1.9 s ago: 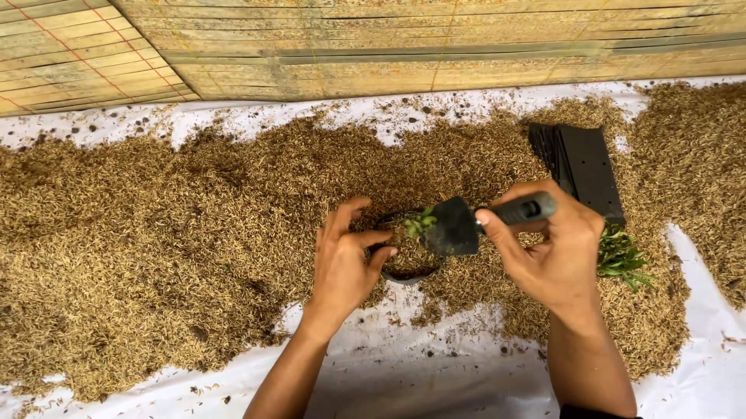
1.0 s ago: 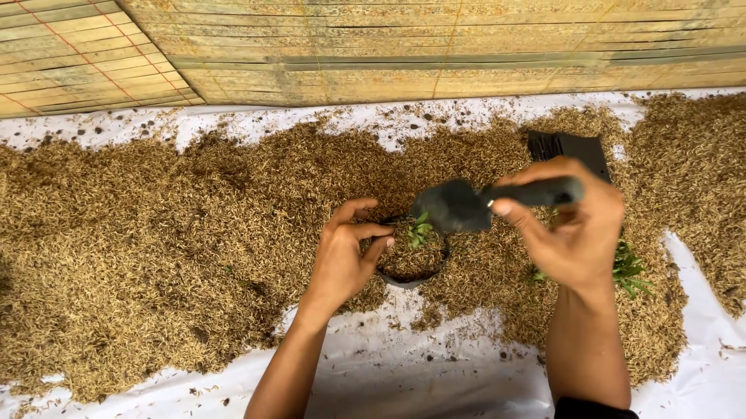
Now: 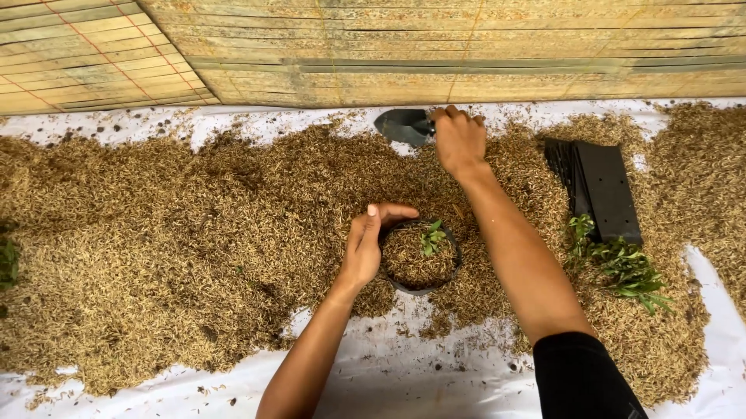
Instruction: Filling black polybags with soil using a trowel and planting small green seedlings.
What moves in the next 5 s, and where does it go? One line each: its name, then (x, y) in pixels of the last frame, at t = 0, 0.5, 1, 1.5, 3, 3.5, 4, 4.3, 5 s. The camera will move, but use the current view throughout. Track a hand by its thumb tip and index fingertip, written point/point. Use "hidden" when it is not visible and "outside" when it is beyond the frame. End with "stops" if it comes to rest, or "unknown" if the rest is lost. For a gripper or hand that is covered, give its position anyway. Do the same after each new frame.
black hand trowel: (422, 126) (424, 153) (468, 164) (500, 182) (456, 206) (423, 236) (421, 222) (423, 222) (409, 224)
left hand: (369, 201)/(418, 211) (362, 199)/(416, 210) (360, 202)/(412, 211) (363, 203)/(411, 212) (355, 227)/(411, 209) (367, 231)/(420, 213) (367, 213)/(427, 210) (370, 214)/(433, 213) (357, 214)/(422, 210)
right hand: (443, 133)/(435, 123) (447, 160)/(433, 150) (498, 170)/(483, 164) (530, 190)/(512, 181) (471, 202)/(483, 176) (436, 230)/(425, 227) (424, 221)/(420, 209) (430, 216)/(425, 202) (413, 221)/(413, 210)

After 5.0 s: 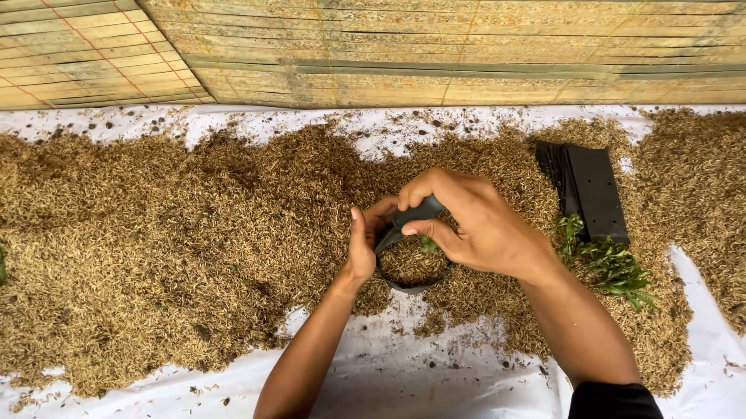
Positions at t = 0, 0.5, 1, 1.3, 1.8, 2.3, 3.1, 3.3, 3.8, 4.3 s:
black hand trowel: (406, 219) (421, 208) (480, 211) (464, 226) (462, 238) (478, 232) (442, 261) (437, 260) (497, 251) (477, 166)
left hand: (352, 211)/(416, 208) (359, 205)/(425, 207) (433, 258)/(423, 224) (403, 246)/(408, 240) (401, 248)/(407, 245) (380, 216)/(416, 211) (366, 223)/(417, 212) (369, 226)/(419, 217) (391, 251)/(412, 262) (376, 248)/(417, 254)
right hand: (409, 216)/(410, 204) (426, 206)/(428, 194) (488, 184)/(515, 168) (479, 198)/(499, 188) (479, 206)/(507, 200) (487, 206)/(521, 195) (447, 250)/(485, 241) (443, 254)/(478, 243) (538, 254)/(535, 240) (458, 189)/(457, 171)

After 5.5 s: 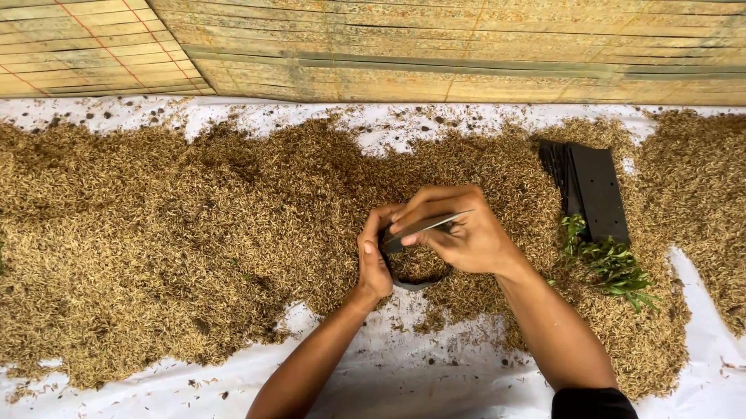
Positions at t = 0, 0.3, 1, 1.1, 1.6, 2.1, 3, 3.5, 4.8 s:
black hand trowel: (420, 229) (416, 214) (452, 198) (457, 201) (471, 211) (464, 247) (468, 254) (464, 201) (457, 167)
left hand: (367, 240)/(408, 209) (364, 234)/(412, 211) (385, 222)/(434, 213) (397, 229)/(434, 214) (413, 241)/(413, 237) (408, 238)/(412, 236) (381, 231)/(418, 208) (375, 238)/(419, 244) (370, 240)/(411, 241)
right hand: (402, 234)/(403, 239) (401, 223)/(400, 223) (438, 210)/(438, 205) (441, 210)/(440, 207) (447, 217)/(446, 215) (442, 244)/(439, 245) (451, 248)/(447, 249) (443, 225)/(439, 214) (485, 180)/(470, 178)

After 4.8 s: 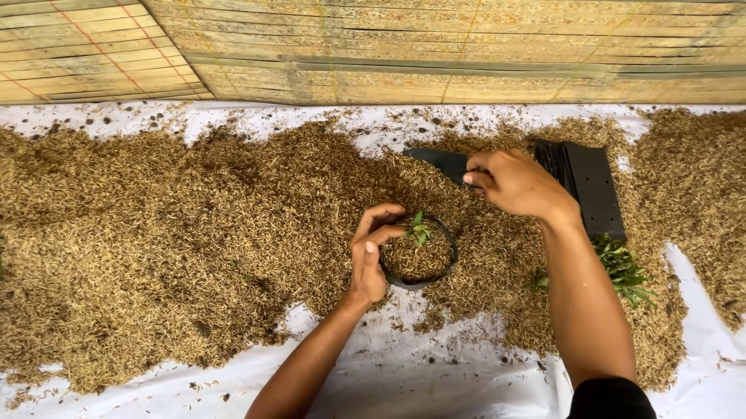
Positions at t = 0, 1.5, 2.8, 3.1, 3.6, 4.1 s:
black hand trowel: (458, 169) (430, 201) (483, 235) (472, 248) (425, 254) (463, 248)
left hand: (372, 241)/(413, 241) (362, 223)/(418, 202) (372, 217)/(435, 208) stops
right hand: (485, 182)/(470, 179) (421, 219)/(412, 208) (459, 238)/(455, 240) (456, 244)/(456, 253) (418, 249)/(418, 259) (447, 249)/(447, 251)

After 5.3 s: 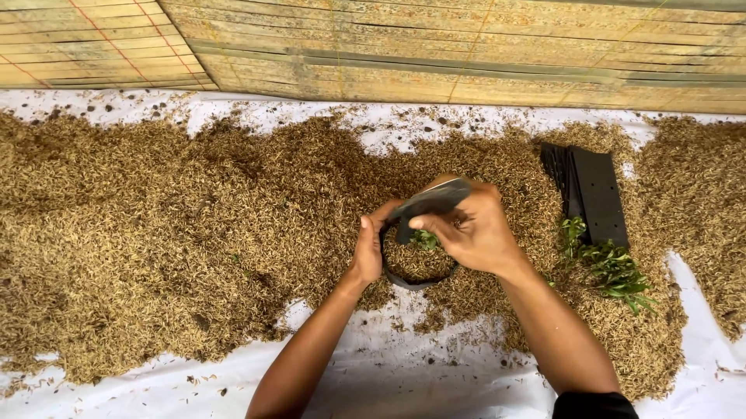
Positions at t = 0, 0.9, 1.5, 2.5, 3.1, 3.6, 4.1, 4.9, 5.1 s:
black hand trowel: (424, 207) (420, 206) (444, 206) (496, 215) (462, 244) (437, 253) (430, 259) (486, 243) (471, 255)
left hand: (368, 215)/(425, 208) (365, 210)/(425, 206) (368, 215)/(431, 209) (439, 260)/(435, 238) (418, 236)/(423, 231) (415, 226)/(428, 230) (385, 218)/(432, 232) (381, 220)/(428, 248) (383, 218)/(428, 248)
right hand: (414, 215)/(409, 209) (410, 217)/(408, 214) (432, 216)/(428, 212) (473, 218)/(473, 211) (447, 238)/(445, 241) (427, 249)/(428, 253) (422, 259)/(423, 263) (468, 240)/(468, 238) (462, 251)/(459, 251)

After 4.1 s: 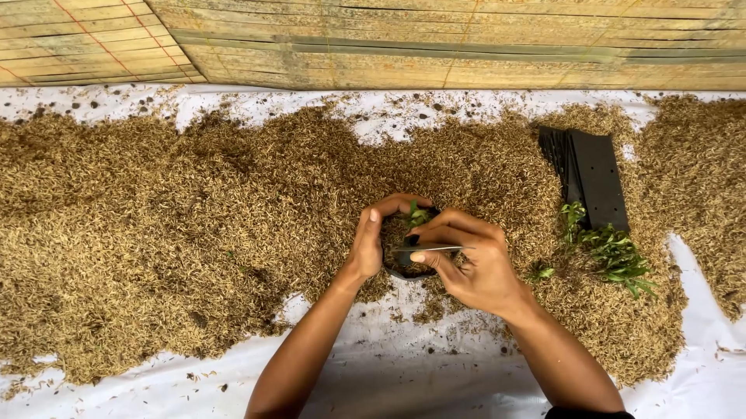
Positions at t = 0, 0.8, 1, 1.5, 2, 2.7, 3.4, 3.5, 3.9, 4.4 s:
black hand trowel: (422, 249) (479, 231) (464, 243) (514, 221) (469, 129) (463, 164) (465, 180) (496, 150) (447, 182) (419, 194)
left hand: (377, 208)/(425, 221) (372, 211)/(421, 237) (374, 209)/(421, 237) (372, 208)/(433, 218) (363, 205)/(425, 209) (366, 205)/(420, 193) (356, 208)/(398, 180) (367, 207)/(413, 188) (366, 209)/(418, 195) (362, 208)/(415, 197)
right hand: (414, 249)/(416, 253) (460, 228)/(460, 226) (454, 240)/(452, 240) (478, 220)/(476, 220) (486, 130)/(482, 118) (480, 172)/(470, 164) (480, 193)/(468, 176) (480, 174)/(468, 165) (429, 198)/(426, 194) (408, 212)/(402, 207)

